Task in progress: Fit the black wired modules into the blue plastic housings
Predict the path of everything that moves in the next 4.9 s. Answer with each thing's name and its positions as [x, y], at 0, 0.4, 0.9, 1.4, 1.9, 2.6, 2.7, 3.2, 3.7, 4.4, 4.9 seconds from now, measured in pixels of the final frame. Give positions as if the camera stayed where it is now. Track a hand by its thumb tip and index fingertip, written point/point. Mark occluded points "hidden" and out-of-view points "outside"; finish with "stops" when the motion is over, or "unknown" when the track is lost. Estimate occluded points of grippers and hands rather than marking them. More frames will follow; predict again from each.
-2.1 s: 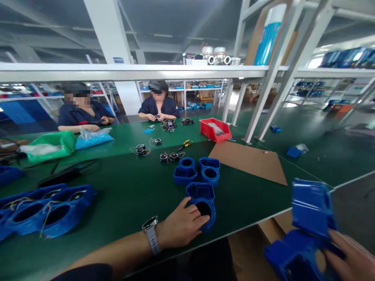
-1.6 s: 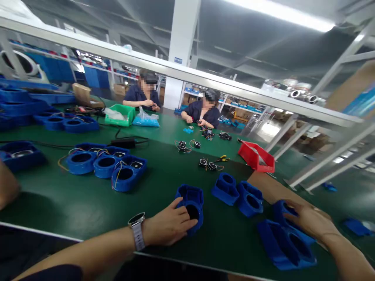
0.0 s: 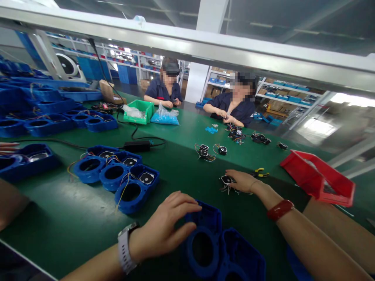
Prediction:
blue plastic housing: [203, 238] [203, 238] [203, 238] [203, 238] [203, 238] [202, 241] [202, 241] [203, 234] [188, 209] [188, 212] [188, 212]
blue plastic housing: [241, 259] [241, 259] [241, 259] [241, 259] [241, 259] [241, 259] [241, 259] [241, 259] [241, 259] outside outside
black wired module: [227, 180] [221, 185] [220, 185] [216, 185] [218, 206] [211, 219] [209, 221] [209, 219] [196, 199] stops
black wired module: [255, 197] [255, 197] [255, 197] [255, 197] [255, 197] [255, 197] [255, 197] [260, 206] [255, 212] [258, 257] [253, 266]
left hand: [195, 226]/[204, 212] [218, 200]/[214, 186] [217, 191]/[213, 186] [215, 187]/[212, 186] [209, 200]/[207, 210] [193, 234]/[199, 225] [192, 235]/[199, 226] outside/[217, 232] [211, 250]/[220, 215] outside outside
right hand: [231, 184]/[224, 176] [222, 189]/[217, 180] [251, 192]/[239, 182] [216, 189]/[212, 181] [219, 213]/[216, 202] [213, 228]/[206, 218] [212, 229]/[205, 221] [254, 208]/[244, 196] [256, 222]/[254, 211] [267, 276]/[260, 253] outside/[255, 260]

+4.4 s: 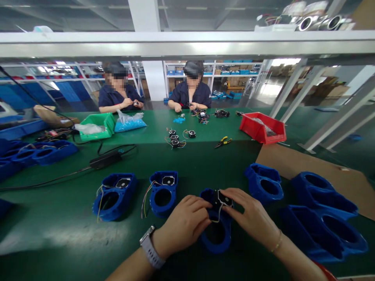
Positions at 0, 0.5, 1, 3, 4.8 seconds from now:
blue plastic housing: [216, 222] [217, 225] [218, 224] hidden [119, 191]
blue plastic housing: [264, 183] [264, 183] [264, 183] [260, 182] [174, 180]
black wired module: [225, 198] [223, 204] [221, 207] hidden [127, 180]
left hand: [210, 218]/[208, 223] [214, 231]/[212, 231] [214, 232]/[213, 232] unknown
right hand: [226, 205]/[220, 193] [226, 209]/[219, 200] [224, 213]/[217, 203] [250, 178]/[257, 169] [194, 161]/[192, 150]

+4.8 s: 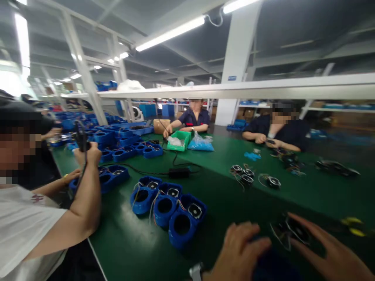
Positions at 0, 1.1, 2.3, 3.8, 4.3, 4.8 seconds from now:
blue plastic housing: [270, 265] outside outside outside outside outside
black wired module: [295, 228] [281, 269] outside outside outside outside
left hand: [257, 261]/[250, 224] outside outside outside unknown
right hand: [292, 239]/[286, 217] outside/[274, 256] outside/[292, 278] outside unknown

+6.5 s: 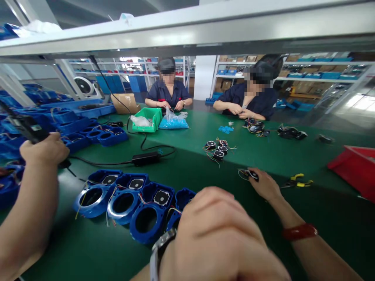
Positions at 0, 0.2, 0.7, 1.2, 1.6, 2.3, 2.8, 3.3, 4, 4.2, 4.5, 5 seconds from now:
blue plastic housing: outside outside outside outside outside outside outside [276, 270] [261, 245] [261, 245] [261, 245] [261, 271]
blue plastic housing: hidden [237, 280] [237, 280] [234, 278] [235, 280] outside outside outside outside stops
black wired module: [253, 175] [265, 202] [252, 245] [236, 243] [233, 243] [252, 273] [251, 274] [238, 256] [217, 234] stops
black wired module: hidden hidden hidden hidden hidden hidden hidden [234, 167] [220, 153] [222, 166] [256, 199] outside
left hand: [258, 221]/[259, 218] [270, 233]/[268, 202] [246, 277]/[244, 278] outside outside outside outside outside/[253, 269] unknown
right hand: [250, 175]/[248, 169] [262, 205]/[257, 191] [255, 253]/[244, 230] [243, 253]/[229, 240] [240, 253]/[225, 242] outside outside outside/[274, 255] [213, 159]/[213, 150] [222, 170]/[217, 164] [248, 195]/[239, 180] [288, 277]/[274, 250]

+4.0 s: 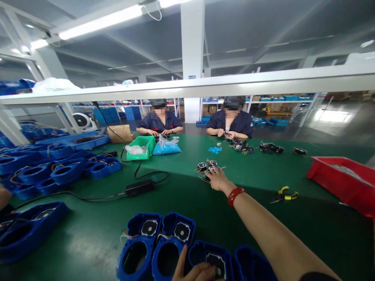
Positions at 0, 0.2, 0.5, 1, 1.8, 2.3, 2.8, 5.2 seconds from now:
blue plastic housing: [256, 267] [256, 267] [256, 267] outside outside outside outside [170, 247]
black wired module: [210, 175] [212, 187] [235, 214] outside outside outside outside [173, 253]
right hand: [205, 181]/[204, 172] [214, 191]/[209, 185] [235, 214]/[226, 200] outside/[266, 271] outside/[262, 272] outside/[258, 280] outside unknown

